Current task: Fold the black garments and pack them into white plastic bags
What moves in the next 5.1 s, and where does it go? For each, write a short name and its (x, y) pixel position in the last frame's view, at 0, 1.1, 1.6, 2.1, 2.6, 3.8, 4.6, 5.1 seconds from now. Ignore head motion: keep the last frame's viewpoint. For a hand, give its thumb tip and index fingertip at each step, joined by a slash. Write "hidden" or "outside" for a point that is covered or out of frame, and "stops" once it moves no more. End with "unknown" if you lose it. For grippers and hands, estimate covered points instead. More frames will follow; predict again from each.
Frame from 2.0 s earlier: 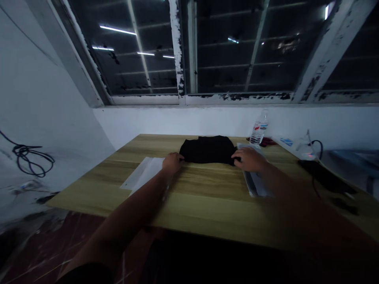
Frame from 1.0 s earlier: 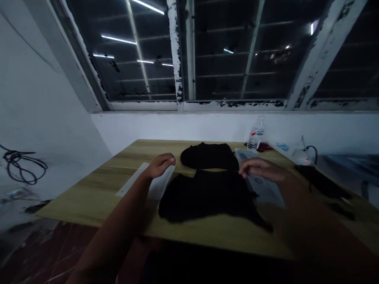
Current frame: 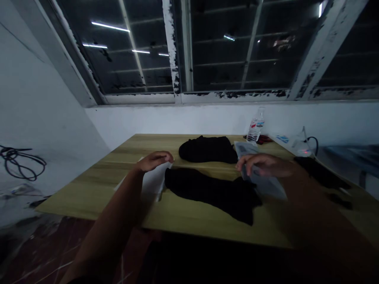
black garment: (212, 192) (208, 186) (204, 185) (202, 184) (206, 185) (197, 187) (211, 197) (213, 209)
white translucent plastic bag: (153, 180) (153, 180) (153, 180) (153, 180) (153, 180) (154, 179) (198, 165) (204, 166)
left hand: (169, 162)/(171, 164) (173, 158)/(172, 159) (175, 159)/(172, 162) (168, 155)/(168, 157) (175, 154)/(179, 150) (170, 160)/(165, 163) (193, 173)/(194, 173) (194, 178)/(199, 176)
right hand: (256, 175)/(248, 176) (222, 182)/(221, 179) (196, 187)/(195, 187) (224, 206)/(226, 211) (226, 182)/(229, 176) (202, 213)/(192, 194) (215, 182)/(214, 178) (213, 194)/(208, 188)

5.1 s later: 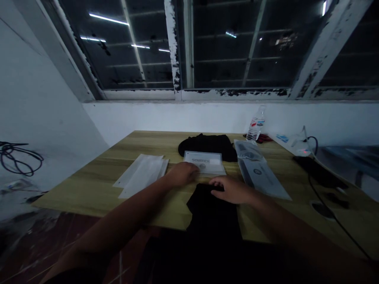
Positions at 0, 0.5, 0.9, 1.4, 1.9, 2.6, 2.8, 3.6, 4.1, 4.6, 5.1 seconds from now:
black garment: (212, 207) (208, 200) (208, 200) (210, 197) (214, 203) (206, 194) (208, 193) (202, 178) (207, 172) (212, 165) hidden
white translucent plastic bag: (204, 163) (211, 168) (209, 168) (206, 168) (199, 177) (197, 170) (198, 172) (201, 171) (206, 167) stops
left hand: (193, 176)/(199, 174) (193, 179)/(201, 181) (200, 174)/(201, 176) (191, 179)/(199, 178) (201, 175)/(211, 169) (202, 178)/(212, 175) (203, 179)/(213, 171) (198, 168)/(204, 164) (196, 190)/(207, 164) (196, 172)/(197, 172) (196, 171)/(197, 170)
right hand: (212, 192)/(208, 186) (209, 189)/(202, 183) (209, 194)/(203, 184) (211, 190)/(208, 178) (214, 192)/(206, 185) (193, 204)/(195, 185) (198, 228)/(199, 202) (196, 196)/(197, 183) (202, 185)/(202, 175) (208, 173)/(209, 176) (205, 178)/(202, 169)

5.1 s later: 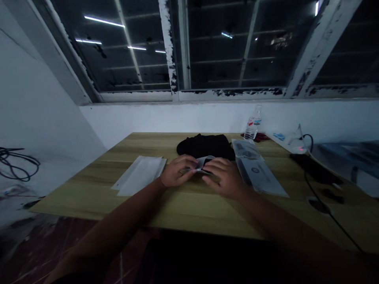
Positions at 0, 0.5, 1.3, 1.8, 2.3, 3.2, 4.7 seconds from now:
black garment: (205, 146) (205, 146) (205, 146) (205, 146) (205, 146) (202, 148) (198, 176)
white translucent plastic bag: (203, 166) (202, 166) (197, 162) (246, 157) (247, 153) (249, 147) (249, 147)
left hand: (195, 172)/(195, 170) (190, 170)/(194, 172) (174, 146)/(170, 149) (184, 153)/(183, 150) (183, 158)/(185, 154) (178, 157)/(181, 156) (164, 151)/(163, 153)
right hand: (203, 178)/(200, 169) (208, 167)/(206, 168) (211, 165)/(209, 159) (269, 166)/(257, 155) unknown

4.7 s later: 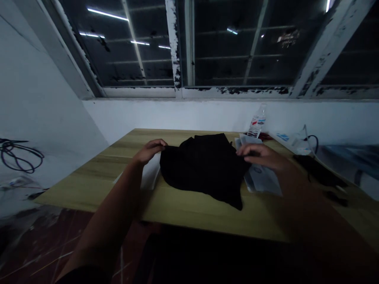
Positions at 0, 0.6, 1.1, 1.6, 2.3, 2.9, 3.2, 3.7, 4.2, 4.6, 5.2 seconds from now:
black garment: (203, 174) (207, 177) (208, 173) (206, 169) (206, 166) (217, 175) (206, 175) (209, 188) (214, 192) (215, 196) (218, 207)
white translucent plastic bag: (150, 174) (150, 174) (150, 174) (150, 174) (150, 174) (150, 174) (150, 174) (152, 173) (173, 172) (177, 171) (202, 167)
left hand: (167, 148)/(166, 150) (170, 156)/(166, 157) (173, 159)/(173, 152) (164, 156)/(161, 158) (167, 154)/(168, 147) (205, 177)/(209, 173) (172, 142)/(173, 142) (164, 168)/(158, 168) (176, 179)/(173, 173) (180, 175)/(181, 175) (200, 186)/(202, 182)
right hand: (244, 160)/(241, 158) (232, 173)/(228, 169) (231, 163)/(228, 153) (234, 165)/(228, 154) (232, 170)/(227, 152) (227, 159)/(223, 145) (204, 173)/(198, 157) (205, 195)/(201, 195) (209, 177)/(208, 174) (208, 181)/(203, 178) (206, 195)/(199, 197)

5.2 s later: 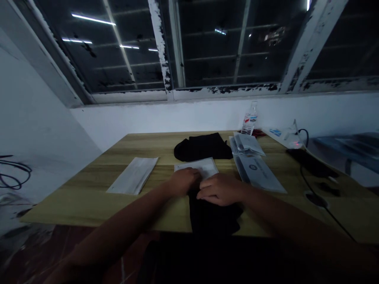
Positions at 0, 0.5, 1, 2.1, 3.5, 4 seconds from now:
black garment: (214, 211) (202, 194) (203, 196) (200, 194) hidden (200, 174)
left hand: (197, 188)/(199, 184) (196, 180)/(195, 182) (199, 173)/(198, 174) (198, 175)/(206, 172) (188, 190)/(201, 167) (191, 183)/(196, 173)
right hand: (203, 197)/(197, 199) (200, 187)/(194, 180) (202, 194)/(197, 186) (204, 222)/(193, 191) (201, 194)/(195, 180) (201, 187)/(201, 186)

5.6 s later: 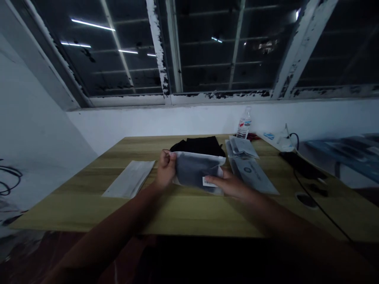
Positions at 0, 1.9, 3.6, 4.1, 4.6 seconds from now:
black garment: (199, 145) (196, 182) (205, 178) (201, 176) (203, 175)
white translucent plastic bag: (198, 171) (242, 149) stops
left hand: (174, 152)/(172, 157) (171, 166)/(170, 167) (173, 162)/(180, 159) (190, 172)/(191, 167) (192, 164)/(192, 171)

